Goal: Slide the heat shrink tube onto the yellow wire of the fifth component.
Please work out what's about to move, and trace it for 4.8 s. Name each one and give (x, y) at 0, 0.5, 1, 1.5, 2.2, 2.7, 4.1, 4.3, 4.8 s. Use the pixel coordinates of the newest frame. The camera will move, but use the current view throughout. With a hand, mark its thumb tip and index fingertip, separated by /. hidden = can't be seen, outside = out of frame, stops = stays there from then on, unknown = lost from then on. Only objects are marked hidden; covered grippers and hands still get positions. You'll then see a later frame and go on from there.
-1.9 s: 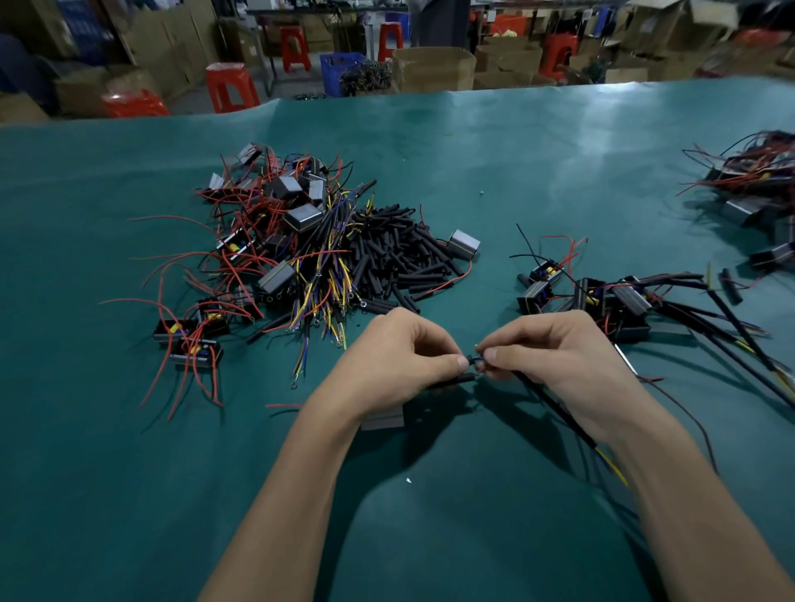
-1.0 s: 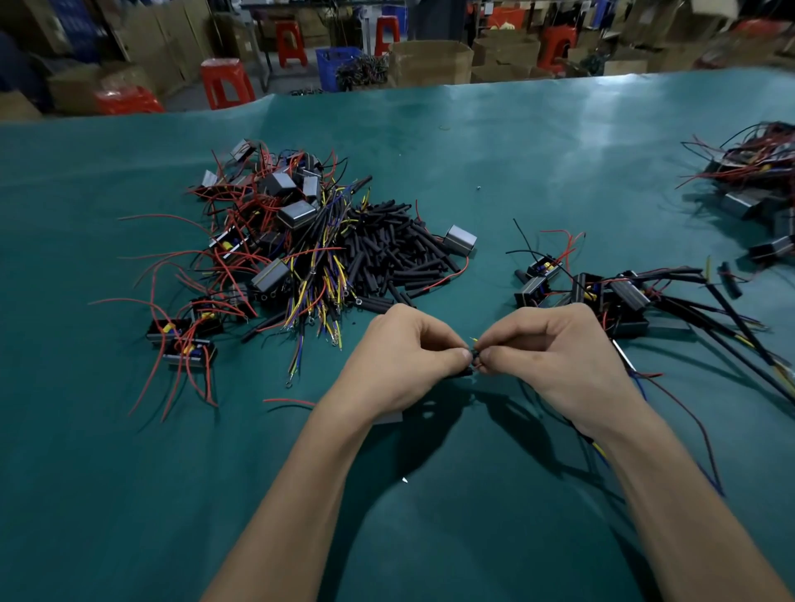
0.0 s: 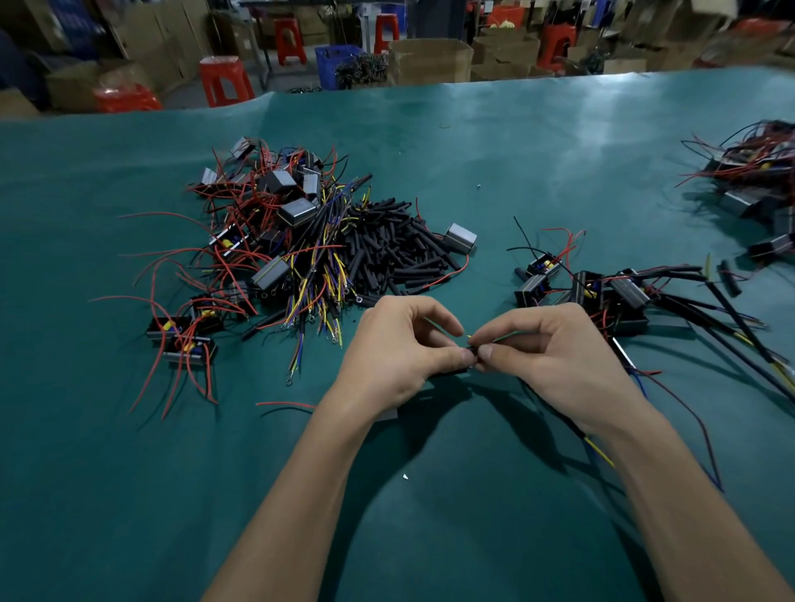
grey module assembly with yellow, blue and red wires: (386, 415) (377, 411) (377, 413) (382, 407) (385, 410) (395, 406) (522, 354) stops
black heat shrink tube: (473, 353) (455, 357) (457, 359) (460, 351) (463, 346) (474, 343) hidden hidden hidden
left hand: (476, 362)/(461, 339) (444, 371)/(445, 343) (454, 381)/(450, 341) (459, 368)/(448, 334) (466, 360)/(452, 327) (460, 360)/(456, 356) (292, 269)/(297, 274) (290, 309)/(289, 307) (279, 349)/(285, 342)
right hand: (480, 352)/(472, 343) (468, 368)/(468, 346) (465, 380)/(471, 348) (478, 360)/(475, 341) (475, 359)/(480, 345) (495, 341)/(491, 321) (461, 232)/(467, 228) (310, 259)/(305, 263) (258, 263)/(274, 269)

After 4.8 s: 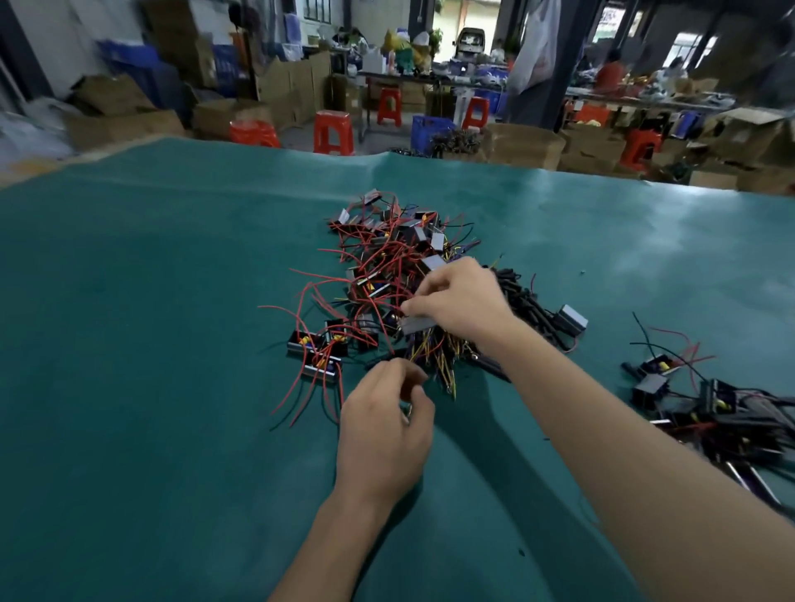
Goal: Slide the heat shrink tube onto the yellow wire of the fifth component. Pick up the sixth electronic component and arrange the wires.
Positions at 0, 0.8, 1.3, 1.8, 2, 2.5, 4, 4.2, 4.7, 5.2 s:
pair of black and silver modules with red and black wires: (416, 324) (415, 385) (391, 374) (321, 269) (326, 243) (342, 180) (531, 455) (532, 456) (522, 447) (533, 452)
left hand: (417, 388)/(423, 383) (395, 360)/(386, 339) (379, 308)/(383, 314) (310, 196)/(320, 210) (339, 165)/(338, 179) (360, 73)/(367, 79) (496, 386)/(500, 393) (503, 386)/(509, 396) (515, 390)/(515, 376) (510, 378)/(510, 359)
right hand: (401, 304)/(416, 313) (422, 397)/(430, 401) (411, 408)/(400, 393) (417, 411)/(407, 393) (420, 411)/(408, 401) (428, 402)/(420, 406) (554, 395)/(556, 399) (549, 400)/(556, 398) (538, 405)/(541, 403) (533, 412)/(515, 408)

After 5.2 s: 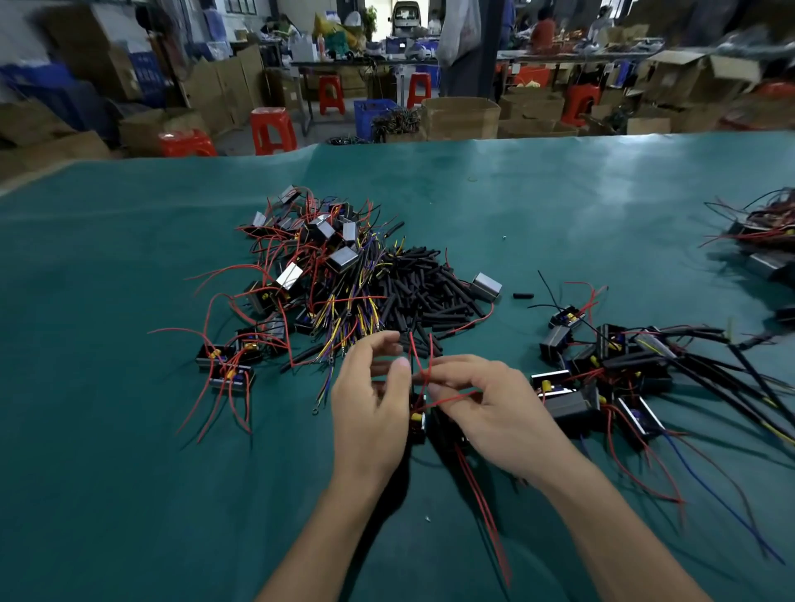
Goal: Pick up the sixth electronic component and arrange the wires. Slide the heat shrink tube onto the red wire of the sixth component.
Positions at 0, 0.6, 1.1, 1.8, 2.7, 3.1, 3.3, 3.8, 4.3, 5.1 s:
pair of black and silver modules with red and black wires: (435, 425) (444, 429) (444, 430) (450, 439) (438, 452) (440, 455) (440, 454) (438, 455) (438, 467) (418, 475)
black heat shrink tube: hidden hidden hidden (464, 341) (472, 345) (474, 347) (473, 350) (470, 352) (476, 353) (471, 358)
black heat shrink tube: hidden hidden hidden (476, 335) (484, 339) (486, 341) (484, 343) (481, 345) (489, 347) (484, 357)
left hand: (402, 358)/(403, 340) (425, 360)/(394, 354) (416, 361)/(408, 361) (426, 359)/(434, 359) (423, 364)/(428, 370) (430, 372)/(433, 368) (427, 367)/(435, 362) (430, 361)/(428, 362) (436, 364)/(431, 367) (437, 372)/(433, 371)
right hand: (430, 386)/(410, 386) (443, 320)/(441, 307) (452, 306)/(449, 300) (441, 340)/(447, 359) (442, 347)/(450, 364) (444, 345)/(450, 362) (441, 351)/(445, 368) (432, 358)/(428, 350) (439, 359)/(430, 354) (440, 360)/(425, 345)

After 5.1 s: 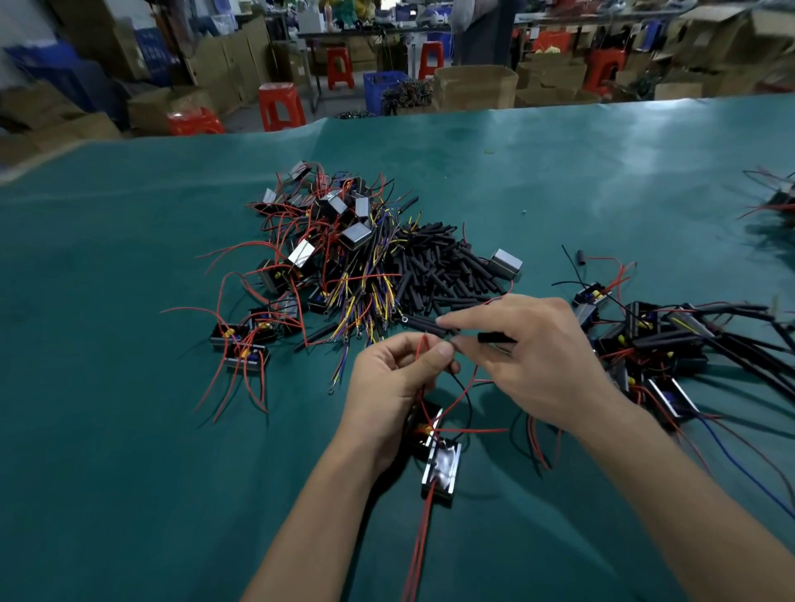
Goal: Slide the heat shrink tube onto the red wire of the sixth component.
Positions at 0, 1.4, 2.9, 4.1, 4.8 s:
pair of black and silver modules with red and black wires: (437, 457) (428, 482) (425, 486) stops
black heat shrink tube: (492, 338) (500, 335) (511, 375) (506, 383) (530, 340)
black heat shrink tube: (507, 336) (511, 326) (526, 380) (518, 384) (545, 334)
left hand: (457, 352)/(452, 352) (473, 378)/(475, 381) (473, 380)/(475, 378) (475, 379)/(477, 381) (473, 372)/(473, 372)
right hand: (459, 340)/(443, 324) (483, 374)/(493, 377) (482, 376)/(487, 375) (508, 374)/(506, 382) (474, 360)/(489, 358)

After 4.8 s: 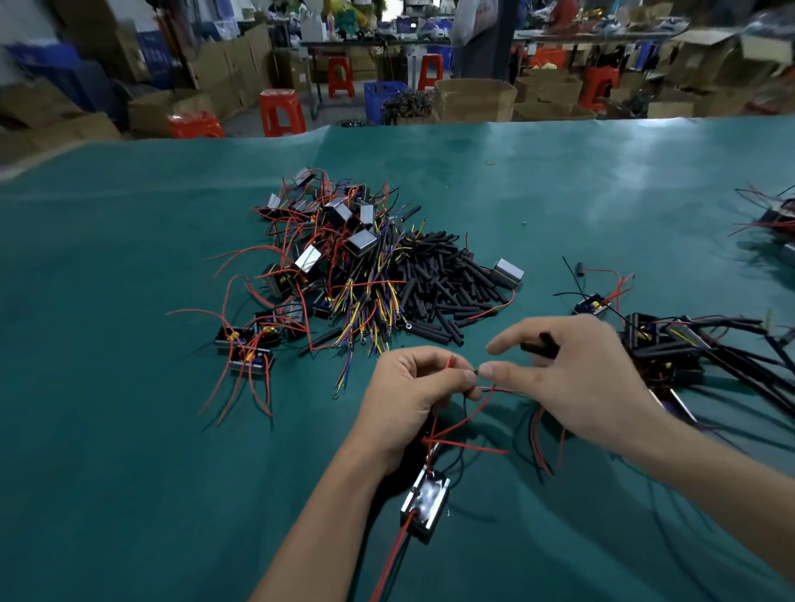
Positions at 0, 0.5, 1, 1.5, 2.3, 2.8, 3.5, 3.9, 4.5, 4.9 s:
pair of black and silver modules with red and black wires: (426, 492) (426, 491) (438, 444) (440, 444) (442, 450) (441, 452) (440, 452) (440, 457) (437, 445) (437, 437)
black heat shrink tube: (534, 349) (502, 361) (488, 312) (513, 343) (493, 313) (487, 310) (470, 326) (470, 329) (457, 346) (457, 346)
black heat shrink tube: (549, 343) (516, 358) (501, 307) (519, 347) (539, 316) (543, 322) (525, 330) (527, 329) (511, 340) (513, 339)
left hand: (478, 379)/(479, 380) (471, 379)/(473, 380) (445, 347)/(446, 333) (442, 345)/(453, 337) (449, 353)/(459, 348) (452, 352)/(461, 349) (450, 359)/(449, 346) (444, 393)/(444, 387) (415, 384)/(412, 384) (470, 470)/(427, 432)
right hand: (479, 368)/(494, 365) (480, 365)/(486, 381) (460, 326)/(475, 340) (495, 289)/(476, 328) (486, 315)/(469, 305) (482, 298)/(474, 321) (460, 322)/(459, 336) (462, 324)/(458, 333) (447, 352)/(447, 352) (449, 352)/(449, 352)

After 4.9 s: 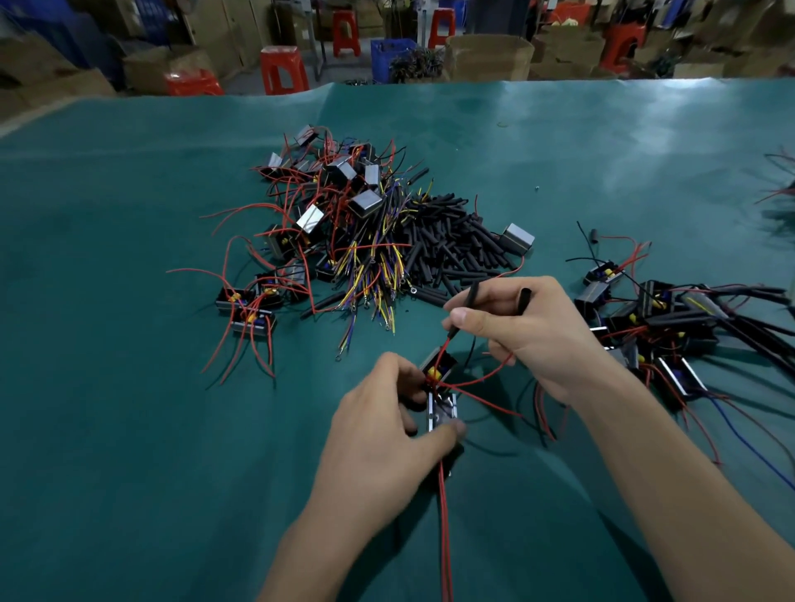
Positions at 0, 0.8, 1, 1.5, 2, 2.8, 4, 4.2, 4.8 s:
pair of black and silver modules with red and black wires: (441, 397) (442, 411) (442, 411) (440, 413) (441, 405) (445, 422) (435, 429) stops
black heat shrink tube: (465, 308) (463, 316) (464, 318) (453, 333) (458, 335) (465, 345) (467, 336) (464, 336) (460, 336)
black heat shrink tube: (523, 300) (521, 306) (523, 305) (508, 317) (515, 332) (540, 320) (542, 305) (539, 287) (499, 312)
left hand: (474, 430)/(432, 392) (442, 362)/(444, 343) (443, 389)/(444, 363) (443, 386)/(433, 374) (436, 398)/(431, 365) (475, 365)/(482, 325) (465, 356)/(485, 333) (463, 354)/(481, 331) (455, 357)/(472, 338)
right hand: (456, 314)/(456, 314) (450, 327)/(452, 324) (453, 330)/(455, 327) (439, 351)/(443, 340) (448, 346)/(448, 333) (468, 328)/(477, 322) (524, 285)/(515, 295) (526, 301)/(529, 286) (491, 327)/(493, 311)

